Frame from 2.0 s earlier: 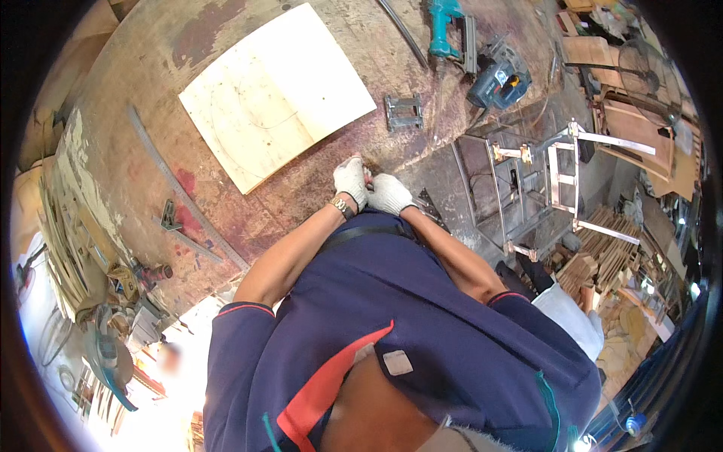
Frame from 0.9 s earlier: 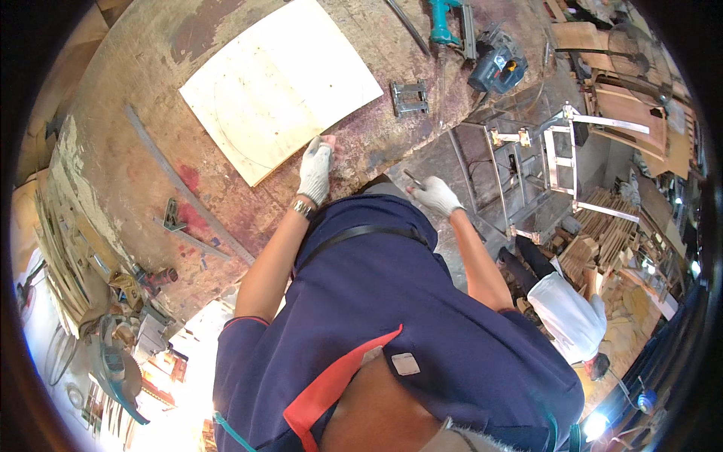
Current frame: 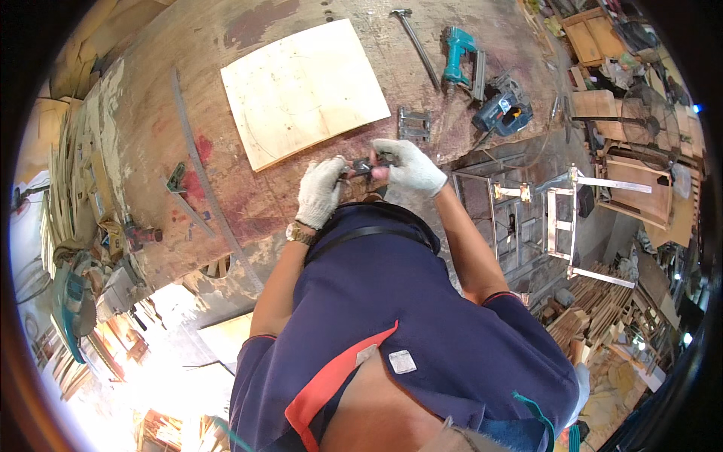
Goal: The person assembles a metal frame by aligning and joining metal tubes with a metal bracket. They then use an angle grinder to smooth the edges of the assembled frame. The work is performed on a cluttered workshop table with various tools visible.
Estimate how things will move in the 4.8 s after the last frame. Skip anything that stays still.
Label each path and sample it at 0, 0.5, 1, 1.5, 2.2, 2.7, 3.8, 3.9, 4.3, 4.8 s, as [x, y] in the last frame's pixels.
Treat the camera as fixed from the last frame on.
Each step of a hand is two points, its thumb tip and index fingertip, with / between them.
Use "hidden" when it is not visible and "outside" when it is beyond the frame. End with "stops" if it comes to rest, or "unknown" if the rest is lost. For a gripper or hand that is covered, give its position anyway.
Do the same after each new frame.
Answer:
metal bracket with two tubes: [413, 124] [408, 123] [410, 116] [390, 137] [372, 160] [381, 150] [374, 154] stops
left hand: [347, 170]/[347, 169] [346, 181]/[338, 167] [342, 197]/[329, 180] [353, 180]/[351, 163] [363, 178]/[358, 158] [355, 172]/[349, 150] [348, 172]/[341, 157] [348, 173]/[342, 161] [349, 171]/[342, 166] [350, 170]/[346, 158]
right hand: [372, 169]/[367, 155] [414, 123]/[418, 108] [415, 118]/[414, 111] [394, 147]/[413, 139] [394, 163]/[402, 152] [394, 147]/[382, 110] [405, 144]/[373, 143] [405, 146]/[374, 144] [401, 151]/[373, 149] [402, 138]/[379, 148]

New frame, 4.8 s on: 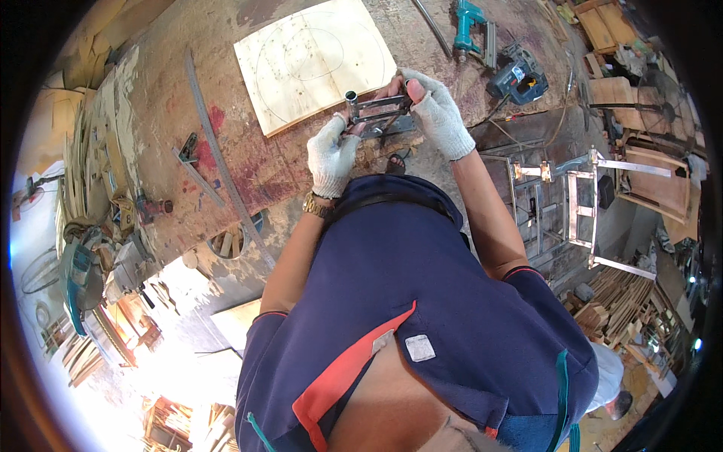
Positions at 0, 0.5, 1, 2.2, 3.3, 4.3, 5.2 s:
metal bracket with two tubes: [378, 107] [385, 103] [385, 110] [382, 90] [390, 98] [375, 115] [372, 131]
left hand: [358, 126]/[354, 114] [361, 126]/[353, 112] [353, 120]/[337, 139] [366, 81]/[352, 98] [373, 89]/[360, 106] [365, 137]/[350, 113] [353, 144]/[356, 131]
right hand: [407, 80]/[386, 96] [416, 74]/[389, 84] [411, 120]/[391, 82] [408, 94]/[404, 89] [411, 101]/[405, 98] [420, 126]/[420, 112] [388, 138]/[393, 132]

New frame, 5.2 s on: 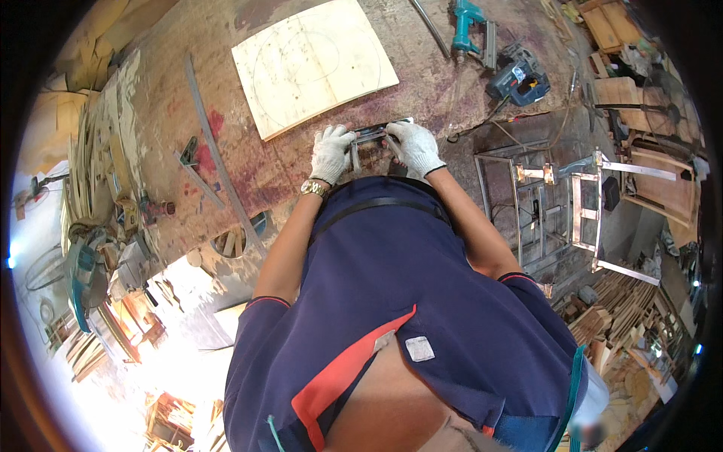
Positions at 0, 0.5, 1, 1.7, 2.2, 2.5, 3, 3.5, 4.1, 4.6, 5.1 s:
metal bracket with two tubes: [371, 134] [365, 131] [368, 128] [364, 132] [365, 132] [372, 129] [374, 128] [369, 121] [368, 125] [386, 102] [383, 106]
left hand: [351, 147]/[355, 134] [354, 141]/[348, 133] [356, 139]/[351, 130] [353, 155]/[343, 127] [361, 160]/[342, 121] [361, 155]/[342, 120] [366, 160]/[344, 122] stops
right hand: [386, 141]/[391, 135] [383, 131]/[385, 125] [376, 131]/[386, 125] [377, 133]/[384, 127] [375, 131]/[367, 138] [379, 108]/[370, 120] [380, 110]/[374, 125] [381, 102]/[373, 120] [387, 99]/[371, 109] [406, 80]/[380, 90] [400, 85]/[376, 95]

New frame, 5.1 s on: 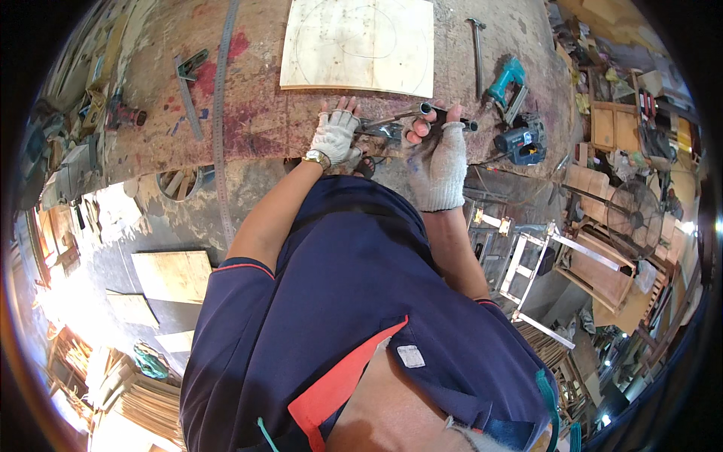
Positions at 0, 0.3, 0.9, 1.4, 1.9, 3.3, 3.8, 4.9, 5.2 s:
metal bracket with two tubes: [438, 116] [438, 123] [412, 107] [405, 105] [412, 108] [398, 117] stops
right hand: [464, 108]/[437, 103] [462, 115]/[436, 108] [417, 125]/[397, 120] [437, 138]/[435, 119] [443, 138]/[440, 121] [418, 133]/[424, 115] [416, 131]/[422, 126] [421, 133]/[425, 125] [416, 131]/[420, 119]

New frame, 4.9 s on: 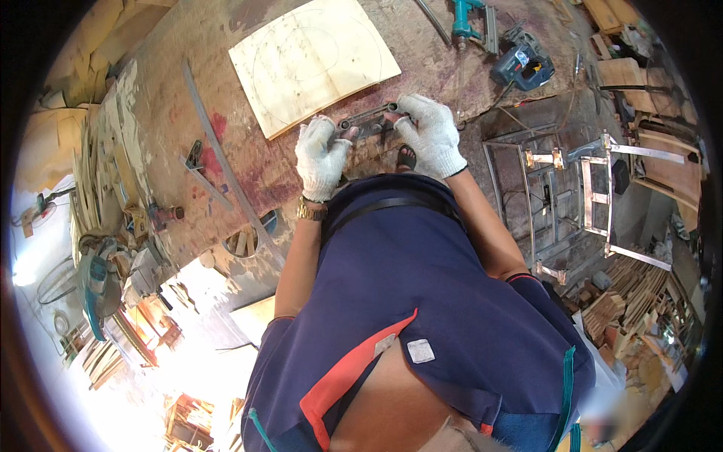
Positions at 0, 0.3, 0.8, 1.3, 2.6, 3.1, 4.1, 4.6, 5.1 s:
metal bracket with two tubes: [368, 115] [367, 116] [366, 110] [339, 79] [338, 101] [375, 82] [366, 98] [372, 96] [375, 95]
left hand: [353, 132]/[344, 122] [350, 133]/[342, 126] [343, 128]/[337, 115] [319, 111]/[322, 99] [325, 100]/[314, 96] [391, 142]/[394, 123] [347, 137]/[345, 110] stops
right hand: [393, 117]/[394, 107] [393, 116]/[390, 102] [393, 114]/[395, 105] [396, 107]/[387, 100] [451, 96]/[439, 97] [386, 87]/[374, 79] [379, 103]/[365, 90] [407, 107]/[407, 97] [404, 107]/[406, 99]

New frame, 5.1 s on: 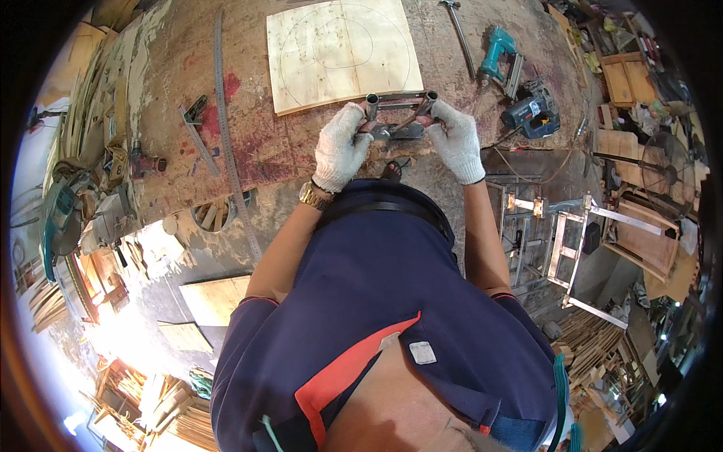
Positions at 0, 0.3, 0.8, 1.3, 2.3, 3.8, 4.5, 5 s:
metal bracket with two tubes: [401, 102] [400, 103] [400, 105] [402, 105] [383, 131] [399, 113] [405, 113] [397, 113]
left hand: [360, 131]/[370, 108] [360, 131]/[366, 110] [375, 123]/[367, 112] [375, 123]/[369, 111] [365, 138]/[359, 128] [375, 126]/[374, 106] [383, 127]/[377, 107] [368, 126]/[371, 106]
right hand: [423, 121]/[427, 115] [421, 121]/[425, 116] [411, 120]/[419, 110] [408, 117]/[419, 110] [394, 143]/[403, 128] [425, 126]/[422, 102] [431, 126]/[428, 103] [418, 125]/[420, 107]

